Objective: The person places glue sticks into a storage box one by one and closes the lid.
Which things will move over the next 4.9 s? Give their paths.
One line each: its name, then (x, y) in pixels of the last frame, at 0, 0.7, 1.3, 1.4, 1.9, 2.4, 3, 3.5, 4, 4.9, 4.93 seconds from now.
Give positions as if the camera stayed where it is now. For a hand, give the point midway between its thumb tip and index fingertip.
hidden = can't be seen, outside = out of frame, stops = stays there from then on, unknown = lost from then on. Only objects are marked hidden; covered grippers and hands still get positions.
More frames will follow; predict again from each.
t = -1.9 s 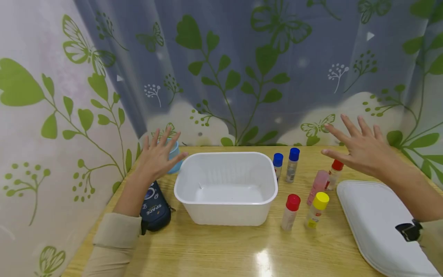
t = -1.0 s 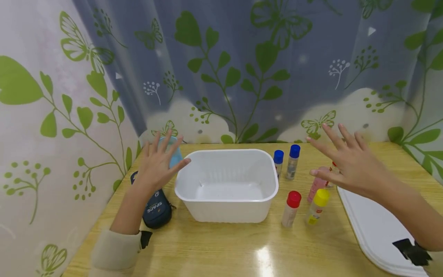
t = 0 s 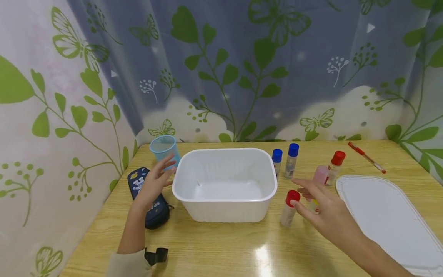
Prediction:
red-capped glue stick with pale body: (289, 209) (288, 208) (288, 201) (287, 198) (276, 177) (240, 165) (213, 172) (200, 181) (198, 189) (195, 194) (195, 194)
right hand: (289, 190) (284, 193) (288, 187) (287, 183) (274, 158) (237, 146) (207, 156) (196, 168) (195, 179) (192, 190) (191, 190)

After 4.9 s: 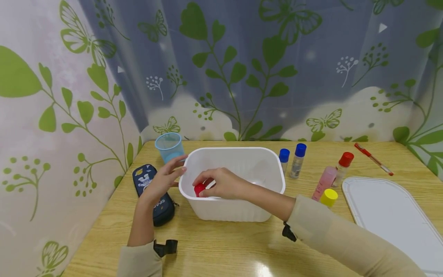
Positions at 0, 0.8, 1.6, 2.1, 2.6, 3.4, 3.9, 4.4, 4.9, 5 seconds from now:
yellow-capped glue stick: (327, 199) (327, 199) (327, 199) (327, 199) (326, 207) (324, 185) (305, 158) (268, 153) (236, 163) (233, 165)
right hand: (198, 189) (208, 177) (306, 168) (326, 186) (322, 192) (322, 166) (306, 139) (268, 132) (235, 142) (231, 144)

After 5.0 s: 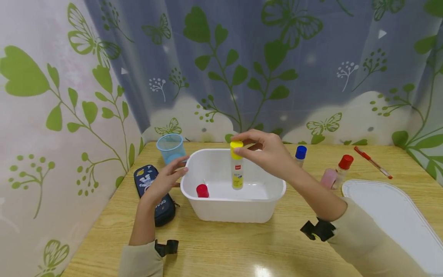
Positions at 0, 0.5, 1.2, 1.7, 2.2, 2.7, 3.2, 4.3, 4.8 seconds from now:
yellow-capped glue stick: (237, 165) (225, 175) (220, 187) (219, 191) stops
right hand: (233, 146) (221, 159) (217, 176) (217, 184) (215, 185) (214, 189) (215, 187) (315, 157) (324, 169)

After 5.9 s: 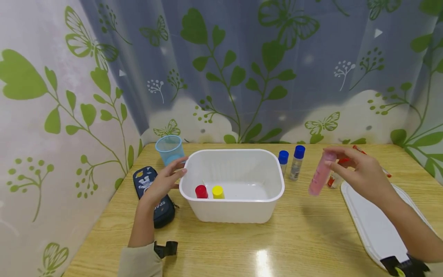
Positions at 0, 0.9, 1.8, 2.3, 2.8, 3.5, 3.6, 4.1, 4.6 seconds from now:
pink glue stick: (322, 172) (298, 148) (250, 165) (242, 178) (240, 187) (239, 190) stops
right hand: (320, 158) (297, 129) (246, 148) (237, 163) (234, 177) (235, 187) (235, 187) (235, 188) (234, 184)

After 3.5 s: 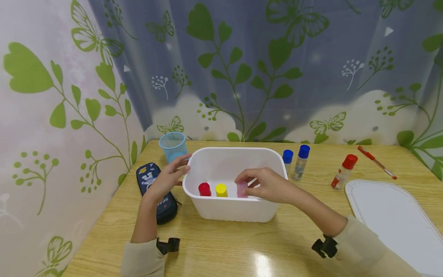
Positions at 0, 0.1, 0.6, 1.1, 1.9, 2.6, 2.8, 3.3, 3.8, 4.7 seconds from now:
red-capped glue stick with red label: (344, 172) (344, 172) (344, 172) (344, 172) (344, 172) (345, 172) (345, 172) (346, 164) (340, 150) (273, 143)
right hand: (239, 186) (239, 186) (238, 187) (238, 183) (329, 144) (341, 156) (341, 156) (344, 148) (338, 131) (272, 121)

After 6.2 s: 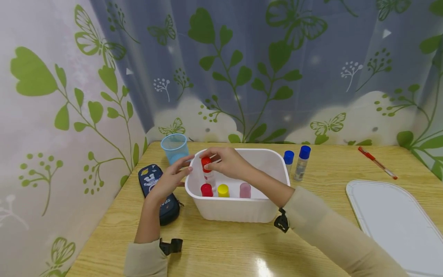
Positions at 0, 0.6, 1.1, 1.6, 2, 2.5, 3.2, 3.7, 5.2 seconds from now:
red-capped glue stick with red label: (207, 169) (208, 177) stops
blue-capped glue stick with blue label: (288, 162) (288, 162) (288, 162) (288, 162) (288, 162) (288, 162) (289, 162) (290, 162) (248, 142)
right hand: (205, 161) (205, 172) (206, 172) (211, 165) (251, 142) (286, 145) (283, 154) (285, 152) (245, 127)

